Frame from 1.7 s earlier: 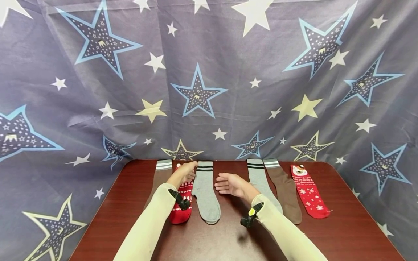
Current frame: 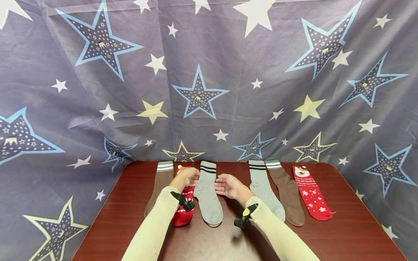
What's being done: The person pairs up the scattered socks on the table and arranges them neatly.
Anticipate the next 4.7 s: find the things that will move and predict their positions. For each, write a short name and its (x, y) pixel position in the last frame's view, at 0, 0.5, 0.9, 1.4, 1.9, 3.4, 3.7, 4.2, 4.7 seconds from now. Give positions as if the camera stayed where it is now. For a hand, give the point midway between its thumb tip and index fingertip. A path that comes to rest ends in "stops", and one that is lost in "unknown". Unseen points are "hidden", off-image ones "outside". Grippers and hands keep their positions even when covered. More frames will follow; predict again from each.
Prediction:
right hand: (212, 178) (211, 181) (209, 181) (207, 184) (206, 193) (208, 202) (210, 202) (213, 202) (213, 199)

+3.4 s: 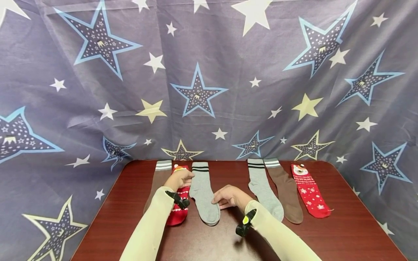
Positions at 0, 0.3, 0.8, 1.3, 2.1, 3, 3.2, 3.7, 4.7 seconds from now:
grey sock with black stripes: (203, 194) (204, 193) (205, 192) (206, 190) (208, 185) (208, 178) (209, 177) (212, 177) (217, 186)
left hand: (191, 174) (192, 173) (193, 171) (192, 170) (189, 163) (182, 160) (180, 162) (178, 169) (184, 171)
right hand: (207, 200) (209, 200) (212, 200) (212, 197) (216, 192) (225, 185) (227, 180) (231, 175) (232, 173)

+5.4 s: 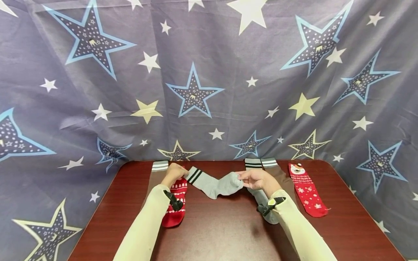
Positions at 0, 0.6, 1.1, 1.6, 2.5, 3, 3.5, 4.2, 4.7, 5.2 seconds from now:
grey sock with black stripes: (215, 186) (214, 184) (216, 184) (214, 181) (212, 168) (213, 167) (213, 175) (217, 180) stops
left hand: (183, 173) (181, 171) (182, 171) (181, 168) (174, 166) (177, 164) (182, 165) (184, 172) stops
right hand: (230, 175) (231, 172) (233, 174) (235, 174) (236, 159) (236, 159) (235, 164) (236, 171) unknown

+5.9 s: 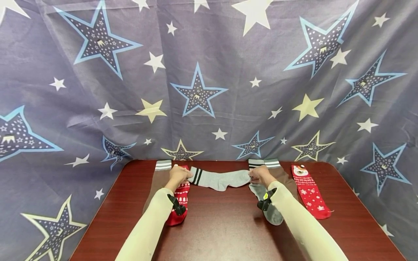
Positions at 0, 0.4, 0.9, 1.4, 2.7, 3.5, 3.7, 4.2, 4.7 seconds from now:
left hand: (187, 173) (186, 173) (186, 174) (184, 175) (182, 174) (207, 165) (223, 168) (240, 180) (241, 180)
right hand: (244, 174) (245, 173) (245, 173) (245, 174) (245, 172) (257, 170) (260, 173) (266, 180) (266, 183)

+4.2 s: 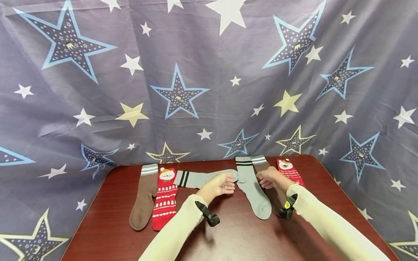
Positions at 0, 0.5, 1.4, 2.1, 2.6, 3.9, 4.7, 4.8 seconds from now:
left hand: (228, 179) (229, 179) (231, 181) (234, 180) (235, 182) (242, 177) (243, 173) (242, 172)
right hand: (253, 177) (253, 180) (252, 180) (252, 185) (251, 183) (254, 189) stops

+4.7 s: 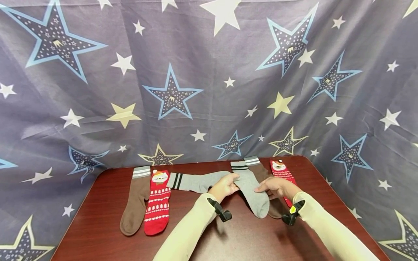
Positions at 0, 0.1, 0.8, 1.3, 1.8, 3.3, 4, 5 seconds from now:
grey sock with black stripes: (250, 187) (250, 187) (253, 185) (253, 182) (251, 179) (239, 172) (232, 171) (223, 170)
left hand: (237, 174) (236, 174) (237, 170) (236, 167) (231, 164) (218, 160) (210, 159) (198, 159)
right hand: (249, 191) (249, 191) (253, 192) (254, 189) (253, 185) (253, 175) (251, 172) (246, 167)

